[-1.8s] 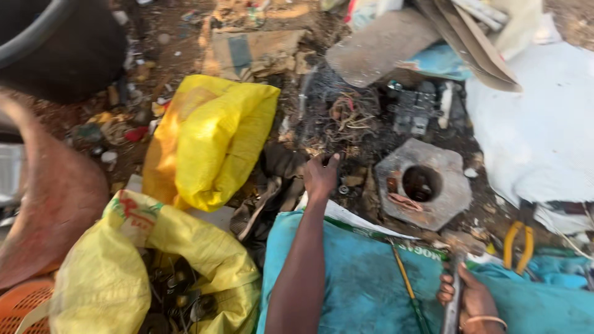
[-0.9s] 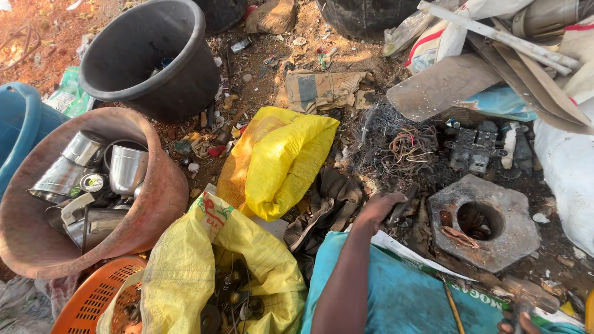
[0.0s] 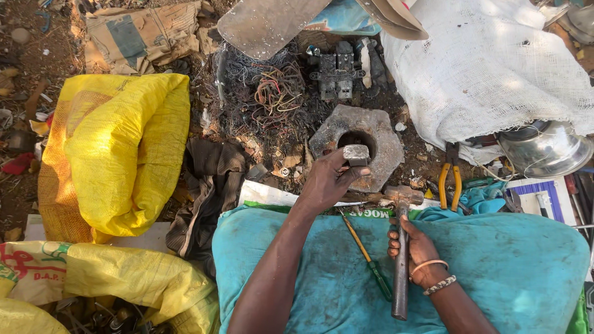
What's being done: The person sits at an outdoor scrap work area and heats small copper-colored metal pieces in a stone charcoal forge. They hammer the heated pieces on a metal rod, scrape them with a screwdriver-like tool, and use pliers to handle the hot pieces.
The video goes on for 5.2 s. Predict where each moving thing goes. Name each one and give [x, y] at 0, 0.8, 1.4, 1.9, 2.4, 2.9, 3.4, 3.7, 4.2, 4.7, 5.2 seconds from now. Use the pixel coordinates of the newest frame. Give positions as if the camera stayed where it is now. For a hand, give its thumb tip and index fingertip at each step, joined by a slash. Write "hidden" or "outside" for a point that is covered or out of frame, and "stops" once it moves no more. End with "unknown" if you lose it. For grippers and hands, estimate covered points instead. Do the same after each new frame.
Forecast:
metal-handled hammer: [402, 249] [413, 248] [435, 214] [423, 248] [421, 274] stops
flat steel chisel: [355, 157] [373, 159] [379, 172] [273, 132] [283, 106] [291, 108] [315, 144] [344, 149] [357, 149] [358, 147] [362, 152]
flattened copper piece: hidden hidden hidden hidden [352, 144] [365, 146] [365, 178] [365, 176] [371, 175] stops
left hand: [367, 171]/[362, 156] [375, 171]/[366, 154] [375, 182]/[373, 167] [288, 129]/[286, 126] [293, 107]/[288, 109] [302, 113]/[296, 112] [330, 151]/[324, 145] [354, 161]/[348, 147] [362, 163]/[353, 148] [363, 159]/[358, 144] [359, 165]/[354, 148]
right hand: [401, 213]/[387, 218] [410, 227]/[404, 228] [428, 242]/[442, 203] [410, 224]/[407, 219] [361, 146]/[354, 138] [367, 145]/[373, 133] [366, 182]/[374, 176] [361, 183]/[369, 172] [362, 180]/[366, 167] [363, 177]/[369, 164] [376, 188]/[388, 175]

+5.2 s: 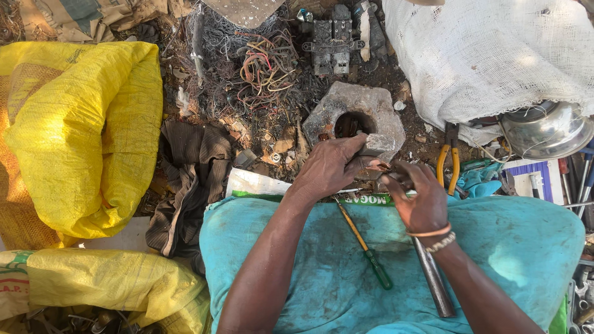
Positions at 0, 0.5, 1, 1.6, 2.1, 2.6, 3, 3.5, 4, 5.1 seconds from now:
metal-handled hammer: [424, 255] [419, 244] [524, 258] outside outside [592, 254] [493, 218] outside hidden [406, 233]
flat steel chisel: [373, 147] [368, 149] [384, 156] [388, 158] [388, 161] [385, 161] [392, 160] [393, 159] [393, 156] [371, 153]
flattened copper piece: [379, 167] [381, 178] [381, 178] [381, 178] [381, 178] [381, 178] [381, 178] [381, 178] [381, 178] [384, 183]
left hand: [370, 161]/[364, 142] [368, 168]/[360, 154] [378, 173]/[372, 158] [381, 177]/[382, 155] [380, 180]/[377, 162] [383, 186]/[384, 157] [381, 182]/[380, 161] [383, 180]/[382, 155] [381, 180]/[383, 157] [375, 174]/[376, 153]
right hand: [384, 182]/[397, 167] [399, 227]/[405, 208] [498, 264]/[494, 223] outside [590, 270]/outside [534, 255]/[550, 235] [460, 236]/[477, 224] [517, 240]/[537, 242] [562, 244]/[590, 242] [407, 186]/[407, 169]

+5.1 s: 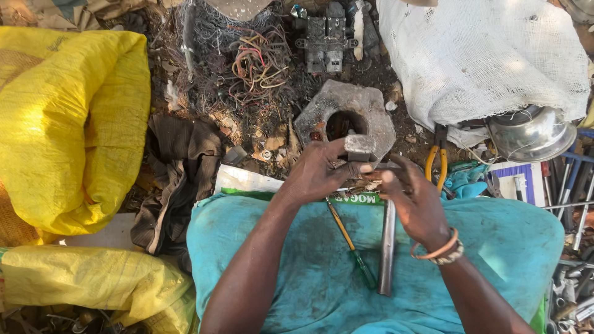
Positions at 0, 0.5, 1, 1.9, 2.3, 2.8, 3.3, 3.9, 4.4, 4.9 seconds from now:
flat steel chisel: [359, 150] [264, 119] [275, 128] [255, 138] stops
flattened copper piece: [371, 179] [393, 179] [411, 197] [336, 144] [345, 153] [331, 152] [330, 151] [326, 157] [317, 147] [307, 137]
yellow screwdriver with green handle: [351, 244] [351, 244] [351, 244] [351, 244] [369, 243] [387, 221] [378, 211] [363, 215] [351, 221] [357, 208]
left hand: [362, 169]/[364, 150] [278, 123]/[270, 122] [299, 140]/[290, 141] [349, 154]/[340, 143] [341, 146]/[345, 146] [325, 133]/[346, 148] [317, 128]/[343, 141] [313, 135]/[326, 155] [300, 126]/[320, 152] [312, 127]/[317, 137]
right hand: [392, 181]/[393, 166] [400, 189]/[395, 167] [422, 215]/[416, 188] [354, 237]/[361, 230] [372, 256]/[376, 251] [395, 253]/[398, 228] [383, 241]/[391, 214] [372, 236]/[369, 215] [366, 231]/[345, 219] [364, 234]/[366, 208]

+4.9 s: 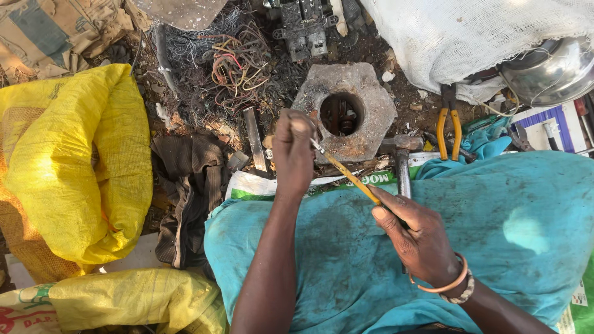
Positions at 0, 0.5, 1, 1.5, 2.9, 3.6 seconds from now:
flattened copper piece: [302, 127] [297, 143] [295, 145] [294, 140] [284, 145] [272, 143]
yellow screwdriver with green handle: [365, 189] [360, 193] [349, 189] [350, 188] [340, 197] [334, 187]
left hand: [300, 117]/[310, 126] [261, 114]/[291, 123] [254, 125]/[284, 127] [255, 123]/[287, 128] [233, 124]/[273, 130] [230, 123]/[264, 130]
right hand: [374, 216]/[373, 189] [374, 223]/[372, 193] [361, 221]/[359, 187] [361, 220]/[361, 186] [352, 219]/[345, 196] [348, 215]/[344, 186]

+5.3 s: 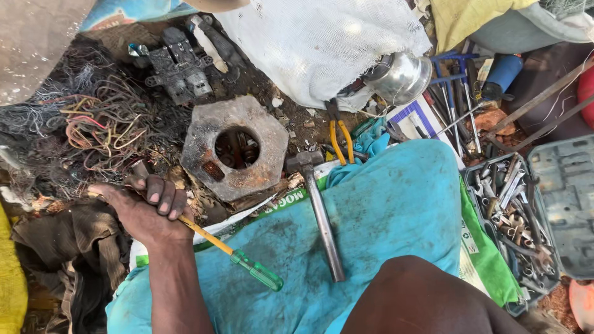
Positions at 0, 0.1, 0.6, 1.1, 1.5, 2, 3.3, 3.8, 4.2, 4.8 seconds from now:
flattened copper piece: hidden hidden [145, 204] [169, 196] [165, 200] [160, 195] [211, 176] [228, 168] [226, 174] [191, 182]
yellow screwdriver with green handle: [226, 250] [226, 246] [227, 244] [242, 230] [242, 234] [236, 225] [279, 191] [316, 182] [303, 191] [276, 204]
left hand: [87, 193]/[143, 189] [88, 195]/[144, 191] [89, 198]/[144, 195] [106, 188]/[158, 181] [99, 195]/[154, 187] [106, 190]/[152, 172] [209, 179]/[205, 168] [221, 172]/[223, 160] [215, 167]/[225, 153] [134, 169]/[184, 170]

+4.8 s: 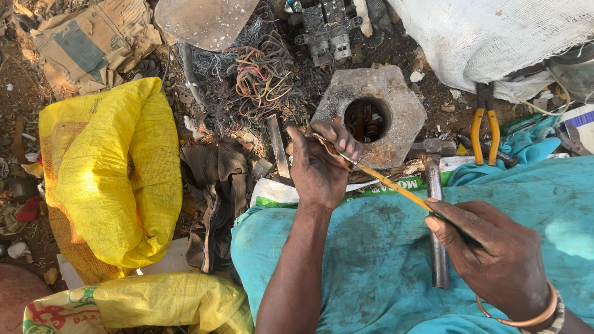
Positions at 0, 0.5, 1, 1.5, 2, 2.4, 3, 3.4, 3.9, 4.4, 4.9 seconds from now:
flattened copper piece: [330, 150] [310, 155] [297, 158] [285, 161] [291, 155] [281, 156] [294, 153] [331, 156] [414, 170] [438, 185] [436, 188]
yellow screwdriver with green handle: [408, 195] [387, 216] [351, 206] [345, 208] [349, 208] [347, 205] [356, 202] [397, 209] [473, 225] [523, 233] [572, 195]
left hand: [286, 128]/[328, 138] [277, 134]/[316, 149] [251, 149]/[285, 149] [237, 146]/[281, 142] [251, 142]/[285, 136] [247, 147]/[281, 146] [252, 135]/[287, 135] [294, 142]/[326, 142] [396, 174]/[430, 158] [414, 171]/[428, 167] [403, 189]/[440, 163]
right hand: [430, 223]/[436, 198] [417, 232]/[394, 228] [367, 228]/[358, 200] [353, 238]/[352, 210] [366, 226]/[352, 219] [355, 221]/[352, 211] [367, 229]/[371, 204] [412, 241]/[416, 213] [490, 256]/[494, 228] [545, 260]/[530, 229] outside/[578, 200]

